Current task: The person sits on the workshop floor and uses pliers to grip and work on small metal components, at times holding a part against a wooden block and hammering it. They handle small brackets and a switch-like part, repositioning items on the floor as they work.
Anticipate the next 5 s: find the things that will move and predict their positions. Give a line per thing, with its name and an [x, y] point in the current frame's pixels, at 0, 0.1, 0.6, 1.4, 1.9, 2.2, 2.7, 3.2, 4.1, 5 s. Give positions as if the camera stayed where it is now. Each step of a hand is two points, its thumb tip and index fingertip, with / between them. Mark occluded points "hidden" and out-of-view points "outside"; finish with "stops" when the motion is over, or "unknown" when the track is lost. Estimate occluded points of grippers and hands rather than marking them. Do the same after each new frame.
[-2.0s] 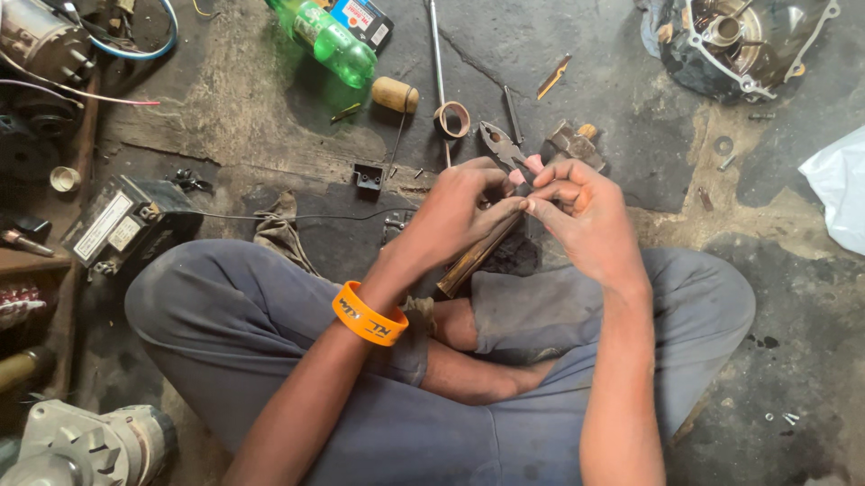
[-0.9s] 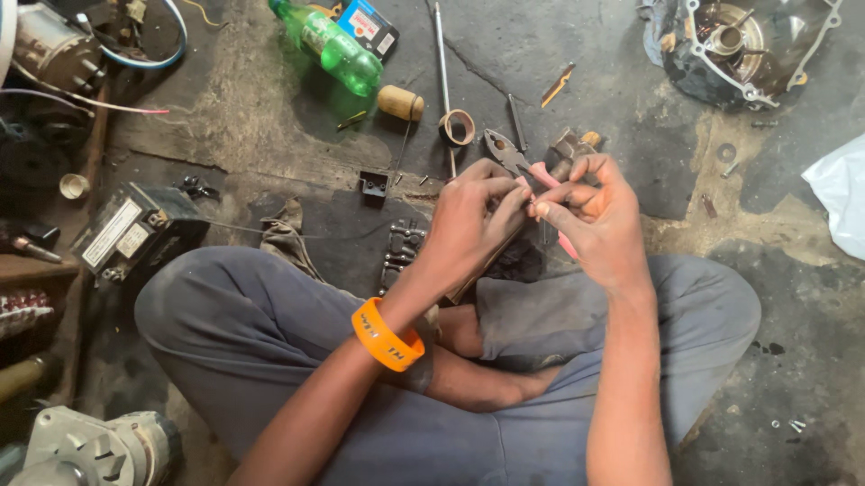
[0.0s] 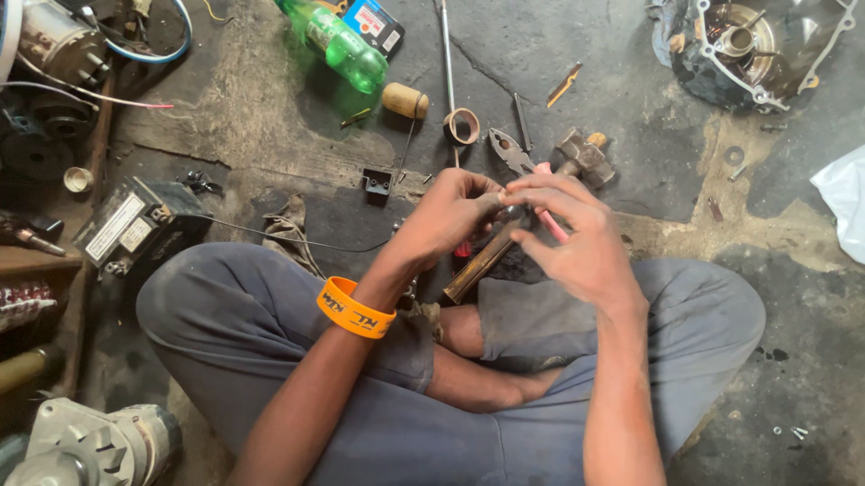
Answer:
small dark carbon brush with lead: [512, 211] [513, 210] [530, 203] [540, 237] [534, 214] [541, 212] [553, 210] [559, 206] [552, 207] [561, 204]
thin black wire: [345, 248] [343, 249] [349, 229] [346, 230] [342, 242] [340, 242] [356, 246] [349, 259] [347, 244] [353, 221]
left hand: [503, 196]/[505, 214] [505, 196]/[505, 215] [514, 197]/[526, 203] [515, 215]/[518, 217] [511, 222]/[515, 212] [512, 225]/[517, 196] [520, 224]/[515, 203] [515, 223]/[513, 211] [512, 202]/[502, 201] [517, 223]/[525, 193]
right hand: [517, 232]/[515, 199] [513, 226]/[515, 196] [539, 212]/[543, 202] [547, 218]/[563, 211] [544, 198]/[552, 199] [540, 194]/[546, 197] [536, 217]/[545, 195] [538, 213]/[545, 204] [533, 214]/[554, 208] [542, 208]/[562, 200]

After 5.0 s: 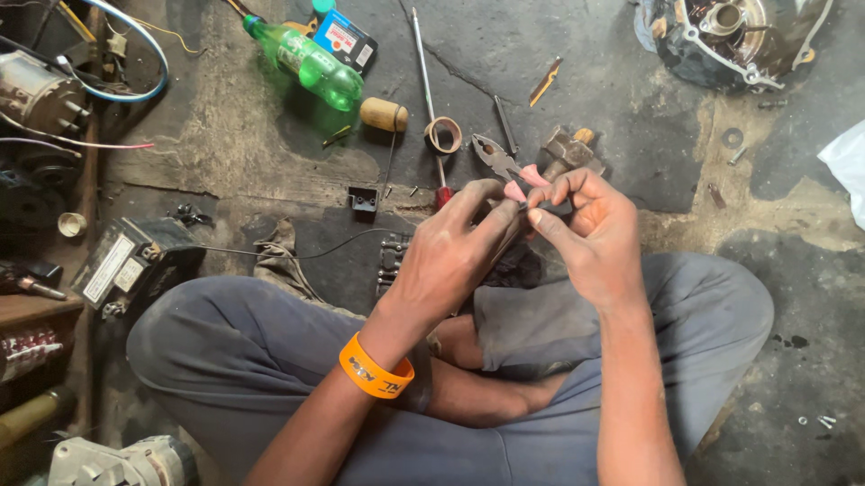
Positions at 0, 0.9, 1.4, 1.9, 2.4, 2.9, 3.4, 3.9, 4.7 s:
small dark carbon brush with lead: [551, 208] [554, 213] [546, 216] [536, 220] [538, 216] [519, 215] [527, 204] [535, 194] [547, 188]
thin black wire: [338, 244] [335, 244] [343, 268] [342, 258] [342, 250] [337, 246] hidden hidden [233, 240]
left hand: [508, 232]/[512, 201] [504, 238]/[524, 207] [513, 228]/[510, 213] [500, 208]/[491, 199] [509, 235]/[499, 217] [502, 228]/[496, 214] [489, 206]/[488, 201] [499, 203]/[490, 191] [521, 205]/[508, 199]
right hand: [534, 213]/[554, 203] [544, 215]/[547, 207] [527, 225]/[522, 208] [513, 226]/[515, 216] [519, 224]/[523, 201] [507, 231]/[514, 211] [509, 201]/[512, 191] [515, 201]/[521, 183] [530, 192]/[532, 165]

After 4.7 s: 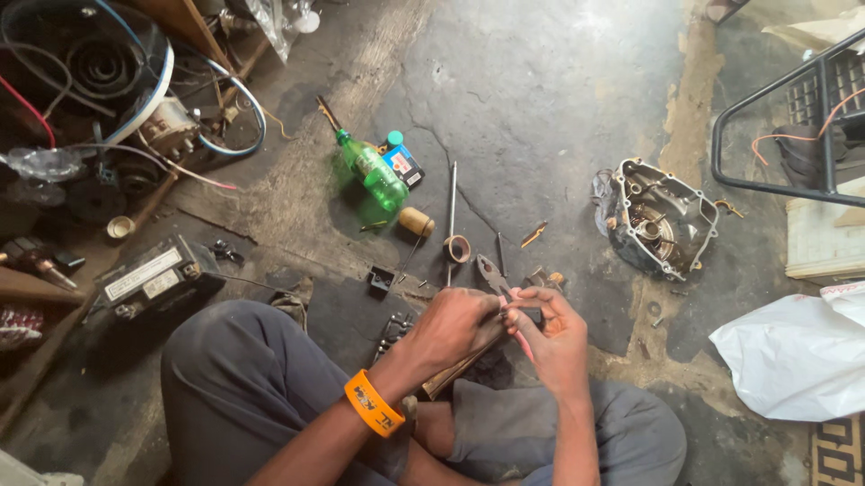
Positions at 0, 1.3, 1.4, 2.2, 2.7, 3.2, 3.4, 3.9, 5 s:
pink-handled pliers: [504, 292] [504, 292] [504, 292] [504, 292] [504, 302] [505, 312] [519, 304] [440, 343] [451, 328]
thin black wire: [270, 286] [321, 275] [322, 276] [314, 290] [309, 298] [302, 288] [303, 287] [304, 283] [313, 284]
left hand: [510, 320]/[499, 313] [504, 328]/[505, 316] [493, 326]/[503, 307] [471, 309]/[478, 298] [417, 302]/[420, 299] [414, 285]/[410, 281] [401, 267]/[414, 256] [405, 277]/[426, 221] [437, 276]/[436, 275]
right hand: [513, 314]/[518, 294] [513, 325]/[515, 312] [510, 328]/[509, 302] [506, 314]/[501, 311] [502, 339]/[531, 308] [514, 323]/[495, 320] [503, 344]/[491, 313] [446, 382]/[426, 344] [445, 360]/[438, 332]

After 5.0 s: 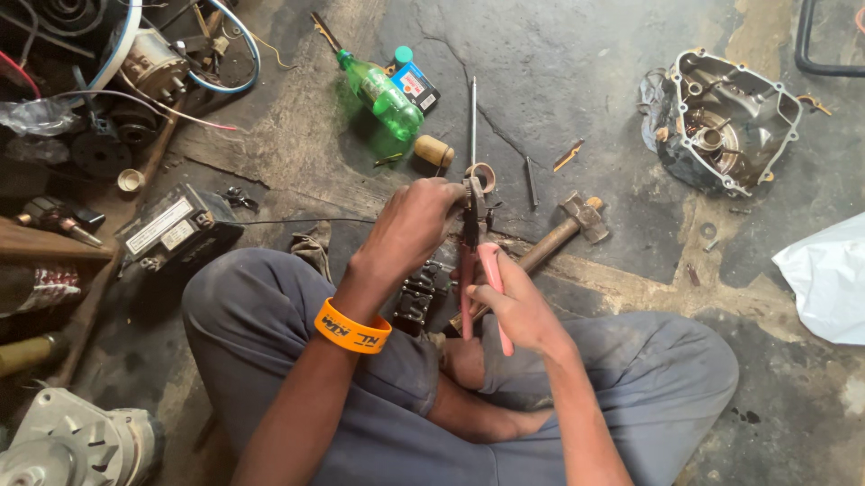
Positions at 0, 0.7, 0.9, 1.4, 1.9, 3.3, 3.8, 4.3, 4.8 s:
pink-handled pliers: [478, 257] [479, 265] [481, 265] [465, 259] [472, 258] [493, 247] [486, 249] [497, 246] [499, 253]
left hand: [461, 201]/[460, 201] [460, 207]/[460, 205] [465, 206]/[468, 205] [460, 204]/[456, 207] [462, 205]/[462, 208] [491, 192]/[484, 185] [478, 194]/[473, 193] [482, 202]/[479, 202] [478, 209]/[475, 213]
right hand: [475, 289]/[467, 261] [467, 292]/[470, 279] [469, 287]/[469, 275] [451, 280]/[447, 255] [453, 276]/[459, 241] [480, 265]/[477, 259] [476, 271]/[468, 254] [476, 271]/[485, 237] [504, 277]/[489, 263]

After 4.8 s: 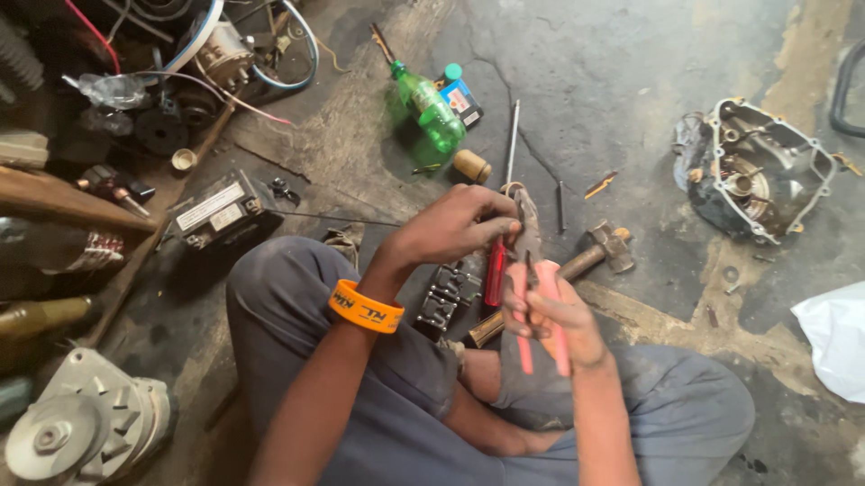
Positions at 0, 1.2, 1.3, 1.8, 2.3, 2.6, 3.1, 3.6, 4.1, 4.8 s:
pink-handled pliers: [532, 273] [482, 275] [490, 274] [483, 272] [481, 277] [485, 282] [488, 281] [578, 261] [591, 248] [560, 249]
thin black wire: [365, 221] [365, 228] [363, 222] [354, 229] [358, 232] [354, 232] [352, 230] [367, 223] [308, 202] [184, 246]
left hand: [515, 228]/[510, 232] [472, 232]/[472, 202] [465, 233]/[461, 210] [459, 229]/[456, 212] [464, 234]/[460, 219] [461, 235]/[452, 222] [457, 220]/[466, 210] [472, 228]/[489, 188] [215, 229]/[230, 218] [193, 247]/[189, 246]
right hand: [532, 296]/[517, 282] [468, 298]/[467, 273] [471, 296]/[473, 277] [471, 301]/[469, 283] [463, 306]/[481, 248] [471, 316]/[475, 301] [482, 306]/[473, 287] [579, 273]/[559, 246] [592, 250]/[578, 234] [553, 251]/[546, 244]

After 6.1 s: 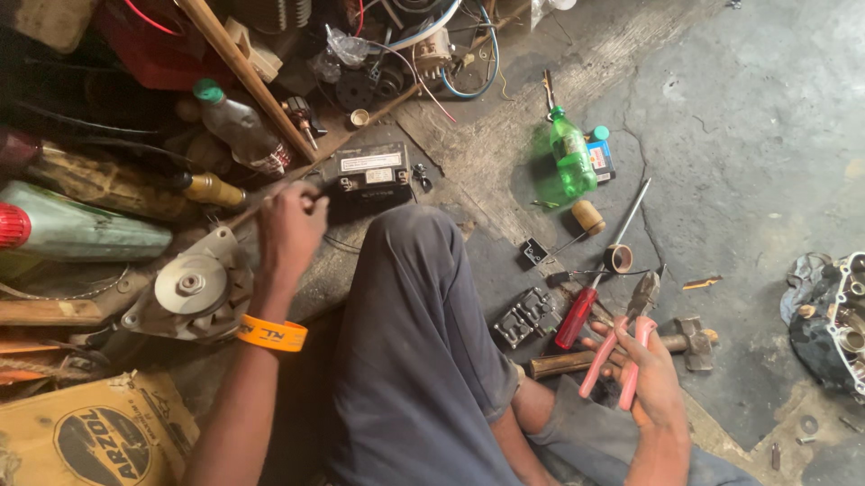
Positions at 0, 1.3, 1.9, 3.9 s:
pink-handled pliers: [631, 332] [660, 339] [642, 334] [648, 350]
left hand: [322, 204]/[314, 194] [555, 230]/[544, 213] [554, 237]/[547, 225] outside
right hand: [623, 330]/[617, 320] [652, 360]/[649, 322] [637, 362]/[634, 319] [643, 370]/[638, 334]

